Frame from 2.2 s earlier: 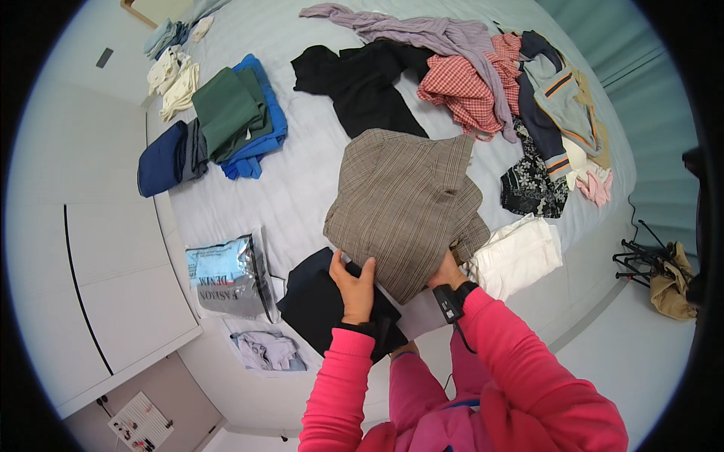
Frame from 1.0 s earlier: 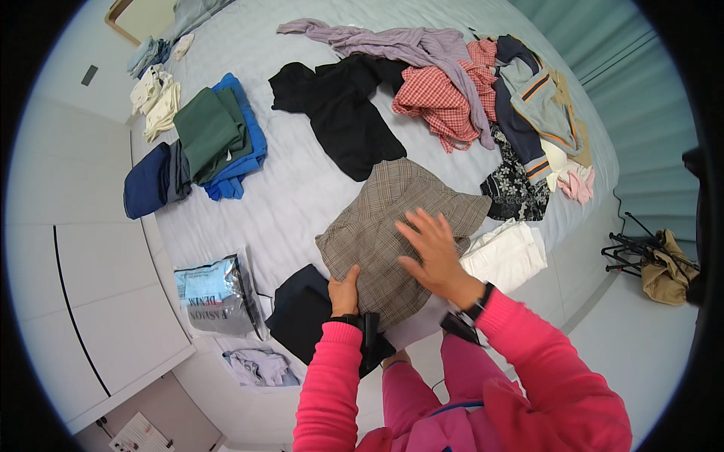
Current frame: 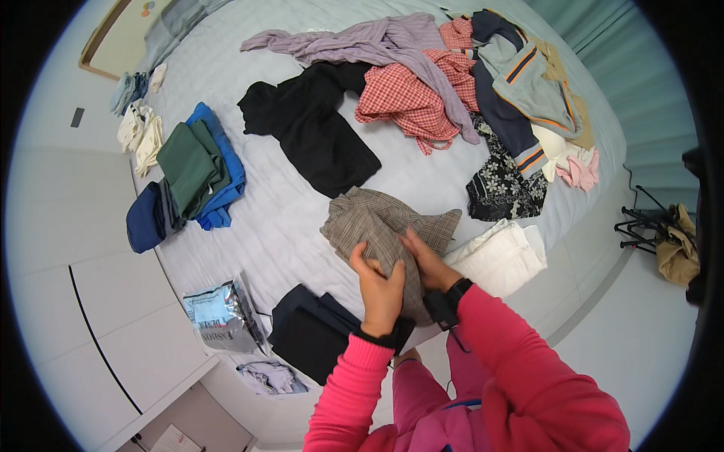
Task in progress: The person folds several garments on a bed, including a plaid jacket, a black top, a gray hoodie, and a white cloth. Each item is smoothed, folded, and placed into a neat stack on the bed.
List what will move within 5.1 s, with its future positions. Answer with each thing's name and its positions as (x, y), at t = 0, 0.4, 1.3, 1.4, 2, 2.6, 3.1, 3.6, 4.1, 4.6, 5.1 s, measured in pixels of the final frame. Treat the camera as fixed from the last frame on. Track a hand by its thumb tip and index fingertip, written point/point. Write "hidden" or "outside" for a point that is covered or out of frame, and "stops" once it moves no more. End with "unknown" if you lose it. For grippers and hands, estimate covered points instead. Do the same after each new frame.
brown plaid garment: (382, 240) (393, 228) (312, 243) (309, 242) (320, 245) stops
left hand: (399, 264)/(363, 246) (401, 238)/(375, 213) (294, 241)/(276, 233) (308, 244)/(274, 227) (336, 220)/(312, 197) (350, 229)/(327, 200) (346, 298)/(193, 213) unknown
right hand: (411, 226)/(388, 233) (434, 237)/(421, 202) (343, 238)/(341, 194) (338, 259)/(320, 223) (360, 208)/(358, 194) (341, 146)/(337, 135) unknown

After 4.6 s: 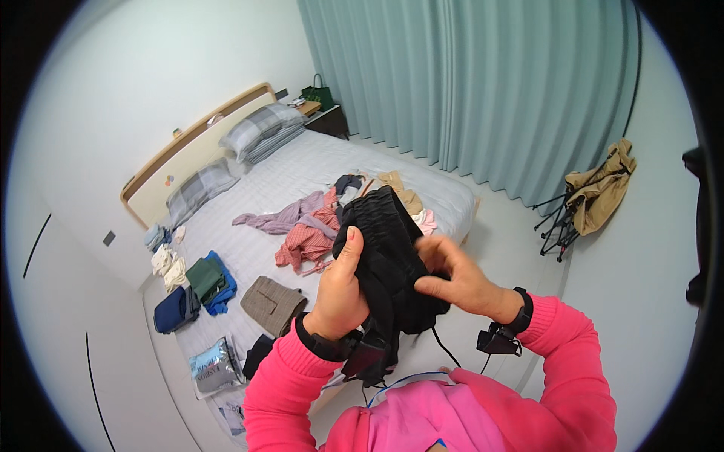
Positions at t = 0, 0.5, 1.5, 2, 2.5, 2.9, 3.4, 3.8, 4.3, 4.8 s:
black elastic-waist pants: (388, 266) (466, 272) (440, 274) (435, 268) (447, 295) (461, 314) (441, 269) (420, 245) (469, 238) (513, 257)
left hand: (352, 228)/(395, 222) (431, 223)/(425, 216) (361, 304)/(360, 288) (357, 284)/(352, 271) (349, 306)/(346, 292) (319, 352)/(321, 312) (407, 263)/(400, 261) (457, 262)/(451, 247) (385, 302)/(388, 307) (418, 341)/(424, 322)
right hand: (416, 289)/(411, 248) (491, 235)/(472, 226) (523, 237)/(530, 231) (534, 226)/(541, 217) (535, 262)/(533, 246) (581, 295)/(582, 273) (463, 245)/(454, 242) (452, 279)/(447, 232) (520, 218)/(511, 184) (588, 208)/(577, 168)

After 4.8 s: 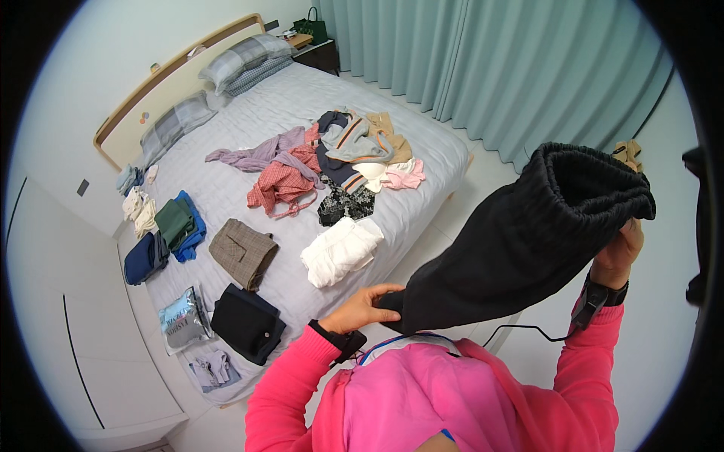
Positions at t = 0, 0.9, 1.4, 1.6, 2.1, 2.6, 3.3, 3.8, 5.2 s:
black elastic-waist pants: (526, 246) (498, 342) (483, 263) (480, 300) (455, 308) (414, 347) (411, 346) (417, 348) (406, 343)
left hand: (398, 315)/(407, 292) (378, 344)/(395, 320) (387, 290)/(401, 274) (360, 333)/(383, 318) (440, 362)/(451, 360) (407, 368)/(419, 364) (367, 392)/(382, 326) (369, 385)/(384, 350) (354, 353)/(365, 360)
right hand: (623, 218)/(614, 165) (622, 276)/(608, 269) (575, 251)/(563, 190) (574, 294)/(560, 251) (522, 257)/(506, 224) (456, 368)/(420, 346) (467, 374)/(424, 354) (471, 368)/(454, 343) (457, 342)/(446, 340)

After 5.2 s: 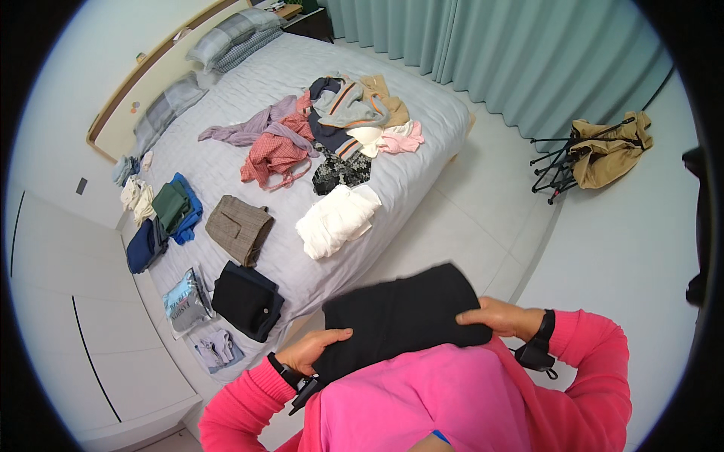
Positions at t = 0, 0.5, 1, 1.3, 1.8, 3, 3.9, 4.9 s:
black elastic-waist pants: (402, 320) (383, 326) (414, 244) (362, 246) (314, 288) (248, 299) (237, 288) (237, 288)
left hand: (347, 332)/(359, 338) (349, 313)/(359, 319) (290, 269)/(305, 264) (306, 257)/(336, 238) (296, 296)/(312, 285) (256, 324)/(247, 325) (257, 311)/(233, 299) (337, 263)/(327, 256)
right hand: (456, 320)/(445, 317) (428, 353)/(401, 311) (436, 227)/(426, 235) (387, 232)/(370, 244) (346, 268)/(339, 273) (376, 310)/(375, 309) (377, 279)/(376, 280) (376, 135)/(377, 129)

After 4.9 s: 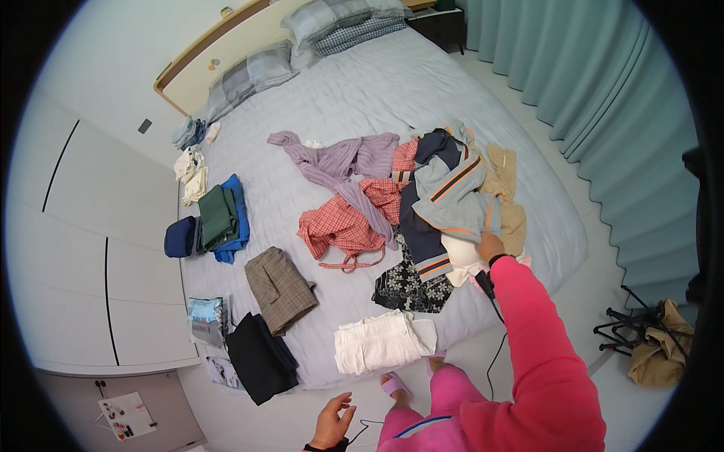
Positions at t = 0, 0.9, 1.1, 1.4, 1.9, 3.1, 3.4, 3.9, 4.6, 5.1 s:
gray and navy jacket with orange stripes: (448, 198) (450, 351) (424, 382) (489, 377) (619, 401) hidden hidden hidden hidden hidden
left hand: (354, 409)/(349, 395) (424, 313)/(442, 301) (446, 316)/(455, 306) (509, 403)/(531, 358) (481, 373)/(509, 342) (508, 431)/(515, 429) (497, 437)/(508, 430) (521, 424)/(536, 392) unknown
right hand: (476, 242)/(480, 231) (531, 442)/(520, 428) outside (566, 312)/(542, 297) unknown

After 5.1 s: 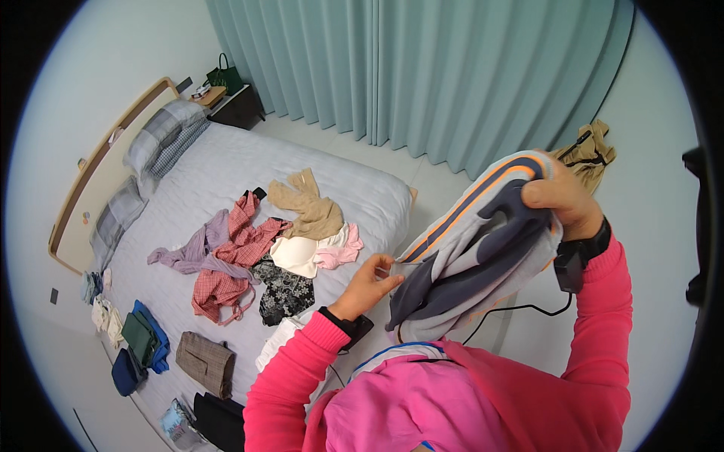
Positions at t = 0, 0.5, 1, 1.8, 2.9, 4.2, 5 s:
gray and navy jacket with orange stripes: (475, 249) (501, 237) (479, 228) (415, 298) (525, 275) (557, 238) (505, 262)
left hand: (401, 280)/(392, 264) (427, 294)/(422, 274) (366, 218)/(370, 199) (423, 288)/(427, 293) (423, 384)/(419, 384) (473, 356)/(471, 357) (360, 286)/(362, 284)
right hand: (520, 192)/(502, 184) (575, 189)/(546, 167) (538, 168)/(514, 163) (439, 280)/(428, 273) (657, 186)/(637, 163) (625, 178)/(613, 178) (601, 225)/(599, 223)

